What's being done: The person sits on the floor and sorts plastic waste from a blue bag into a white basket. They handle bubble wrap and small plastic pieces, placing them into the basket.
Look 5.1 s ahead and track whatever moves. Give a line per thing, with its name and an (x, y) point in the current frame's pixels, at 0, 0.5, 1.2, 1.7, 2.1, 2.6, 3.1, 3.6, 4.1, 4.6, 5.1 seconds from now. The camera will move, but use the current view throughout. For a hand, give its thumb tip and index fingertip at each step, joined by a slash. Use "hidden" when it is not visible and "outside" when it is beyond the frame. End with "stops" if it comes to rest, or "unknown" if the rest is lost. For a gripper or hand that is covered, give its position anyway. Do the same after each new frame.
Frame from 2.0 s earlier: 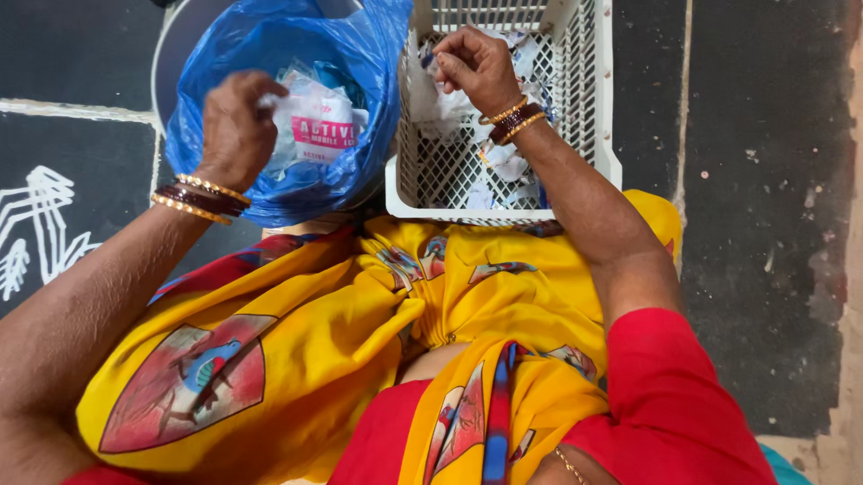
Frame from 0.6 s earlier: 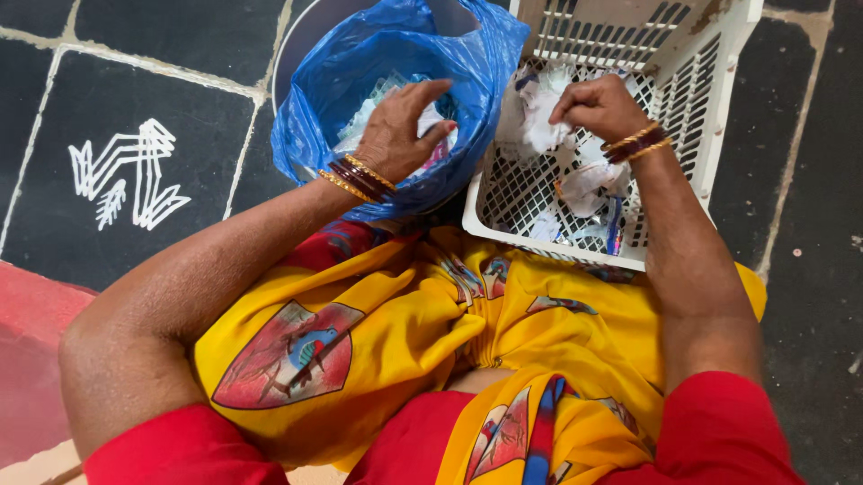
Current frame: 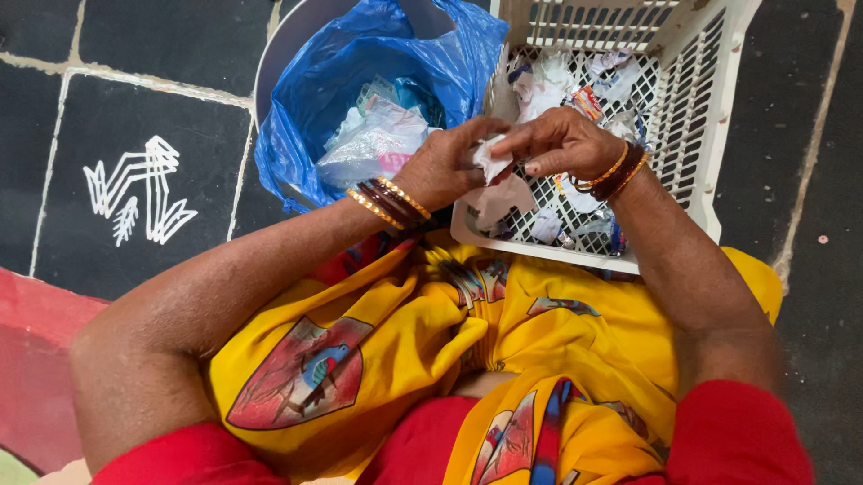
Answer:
crumpled white plastic film: (496, 175) (449, 107) (384, 113) (373, 118) stops
white wrapper scrap with orange print: (580, 193) (580, 193) (595, 164) (562, 110) (515, 131) (514, 135) (472, 111) (380, 113) (396, 142) stops
clear crinkled plastic film: hidden hidden hidden (592, 151) (531, 167) (525, 175) (524, 172) (533, 170) (530, 170) (539, 179) (524, 183)
left hand: (484, 177)/(503, 128) (420, 114)/(421, 99) (419, 127)/(397, 74) (431, 122)/(417, 73) (498, 174)/(508, 115) (497, 146)/(500, 128) (435, 95)/(434, 83) (346, 107)/(347, 89) (397, 185)/(399, 159) (433, 127)/(424, 88) (498, 154)/(500, 90)
right hand: (532, 175)/(499, 152) (558, 115)/(534, 102) (605, 159)/(613, 141) (576, 111)/(592, 114) (518, 120)/(524, 114) (507, 142)/(521, 129) (515, 130)/(526, 125) (521, 123)/(530, 122) (515, 127)/(528, 124) (521, 113)/(523, 108) (512, 132)/(511, 121)

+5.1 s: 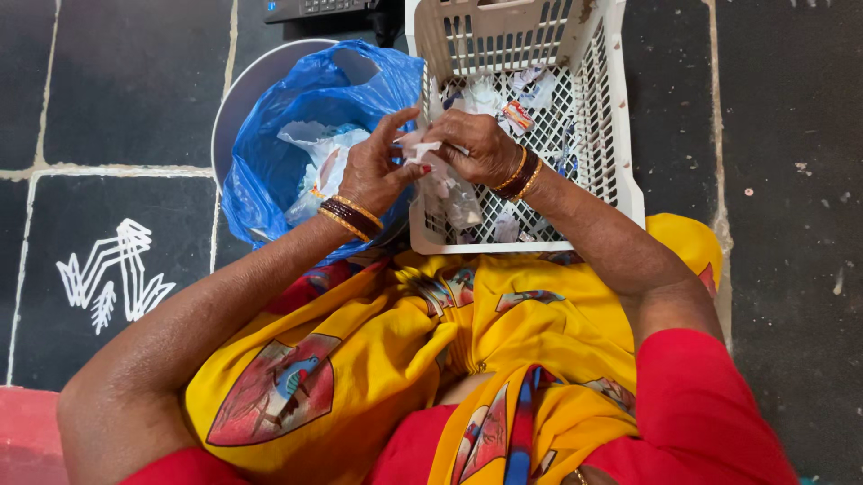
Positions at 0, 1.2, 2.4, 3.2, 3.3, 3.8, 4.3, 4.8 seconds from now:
pale pink plastic scrap: (419, 145) (328, 129) hidden hidden hidden hidden hidden hidden
clear crinkled plastic film: (454, 193) (458, 185) (425, 144) (396, 137) (402, 135) (415, 146) (416, 152) (410, 157)
left hand: (426, 172)/(414, 117) (295, 106)/(299, 105) (387, 145)/(387, 134) (341, 152)/(344, 140) (366, 149)/(347, 120) (390, 161)/(405, 142) (393, 160)/(403, 154) (379, 169)/(389, 162)
right hand: (433, 151)/(427, 141) (432, 146)/(432, 141) (436, 140)/(429, 118) (431, 138)/(421, 119) (437, 143)/(425, 130) (437, 154)/(426, 142) (424, 160)/(415, 142) (443, 152)/(422, 148)

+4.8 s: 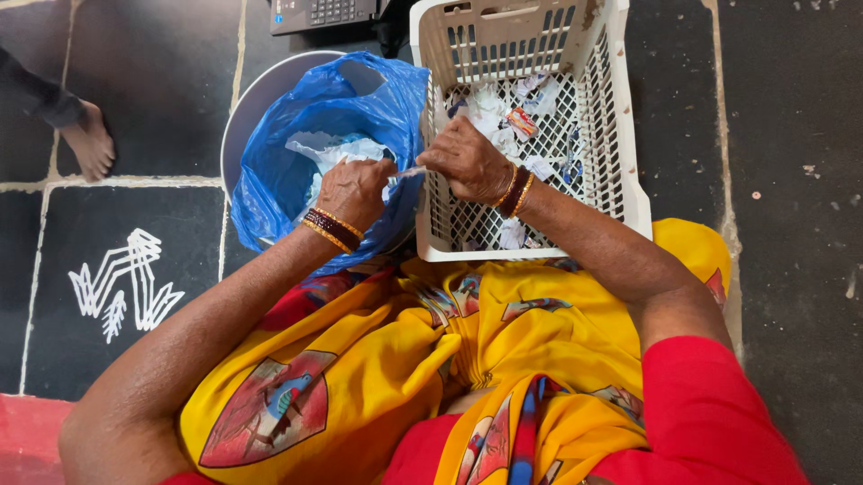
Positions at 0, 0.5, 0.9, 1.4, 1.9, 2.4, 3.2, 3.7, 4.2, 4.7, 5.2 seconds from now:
clear crinkled plastic film: (409, 172) (413, 181) (410, 182) (369, 177) (364, 198) (316, 203) (316, 203) (316, 203) (316, 203) hidden hidden
translucent plastic piece: hidden hidden hidden hidden hidden hidden hidden (510, 154) (424, 191) (352, 186) (359, 190)
left hand: (379, 183)/(390, 176) (399, 193)/(402, 184) (397, 183)/(401, 183) (316, 187)/(332, 169) (342, 205)/(347, 181) (377, 202)/(354, 186) (387, 215)/(394, 200) (394, 199)/(388, 172) (423, 204)/(422, 181) (330, 155)/(320, 160) (349, 200)/(336, 159)
right hand: (443, 165)/(421, 162) (421, 181)/(422, 170) (417, 190)/(414, 177) (442, 128)/(449, 131) (502, 234)/(477, 204) (507, 236)/(509, 223) (547, 210)/(551, 189) (493, 154)/(508, 161) (425, 195)/(425, 185) (451, 136)/(455, 132) (507, 122)/(514, 124)

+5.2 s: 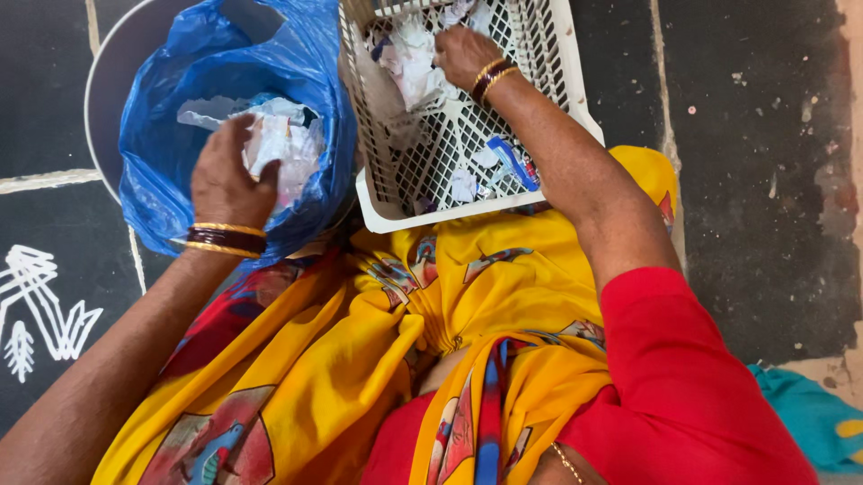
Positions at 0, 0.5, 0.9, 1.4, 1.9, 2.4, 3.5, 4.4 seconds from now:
small thin plastic scrap: hidden hidden hidden (407, 127) (407, 123) (395, 49) (336, 143) hidden
left hand: (276, 164)/(250, 116) (363, 228)/(384, 203) (354, 229)/(388, 200) (357, 225)/(390, 199) (358, 224)/(391, 198) (355, 226)/(389, 200) (309, 147)/(308, 146) (381, 239)/(411, 195)
right hand: (439, 56)/(447, 58) (441, 123)/(429, 100) (437, 112)/(441, 84) (410, 137)/(393, 111) (431, 166)/(409, 136) (414, 36)/(401, 39) (363, 152)/(355, 146) (476, 151)/(490, 122)

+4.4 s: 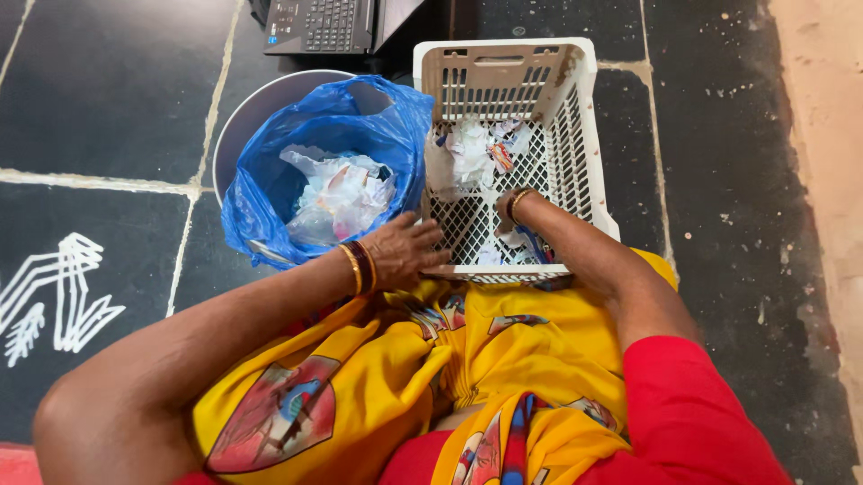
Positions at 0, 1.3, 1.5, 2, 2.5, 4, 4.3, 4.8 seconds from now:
blue and silver foil wrapper: (530, 241) (497, 183) (496, 169) (447, 167) (439, 194) (338, 166) stops
bunch of small white scraps: hidden (488, 218) (488, 218) (488, 218) (488, 218) (489, 216) (485, 230) (476, 254)
left hand: (415, 284)/(448, 252) (412, 279)/(452, 261) (414, 281)/(454, 262) (436, 273)/(433, 247) (432, 235)/(447, 178) (396, 271)/(432, 252) (396, 274)/(431, 252) (396, 266)/(430, 251)
right hand: (497, 237)/(511, 218) (494, 170)/(493, 164) (484, 154)/(484, 142) (463, 139)/(470, 133) (443, 173)/(451, 165) (499, 215)/(496, 215) (547, 259)/(547, 263) (482, 249)/(478, 243)

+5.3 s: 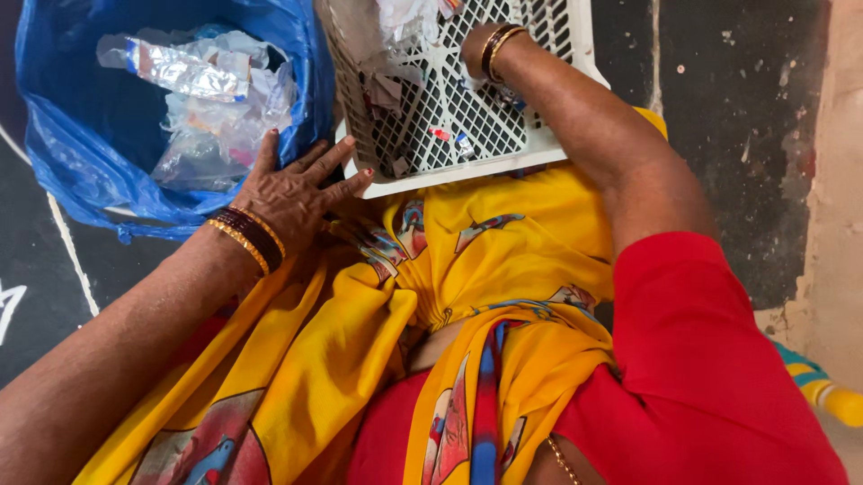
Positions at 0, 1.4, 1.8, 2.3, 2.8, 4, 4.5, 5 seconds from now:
bunch of small white scraps: (471, 77) (349, 26) (337, 104) (328, 118) (223, 156) (191, 191) stops
small dark wrapper scrap: hidden hidden hidden hidden hidden outside (325, 99) (298, 114)
left hand: (326, 213)/(367, 176) (344, 198)/(356, 159) (342, 131)/(316, 52) (292, 102)/(288, 105) (212, 116)/(171, 87) (342, 215)/(387, 176) (343, 131)/(273, 6) (305, 112)/(308, 55)
right hand: (476, 73)/(472, 64) (342, 18)/(332, 14) (321, 83)/(321, 77) (314, 102)/(323, 89) (352, 22)/(367, 24) outside (344, 96)/(316, 81) (333, 116)/(306, 119)

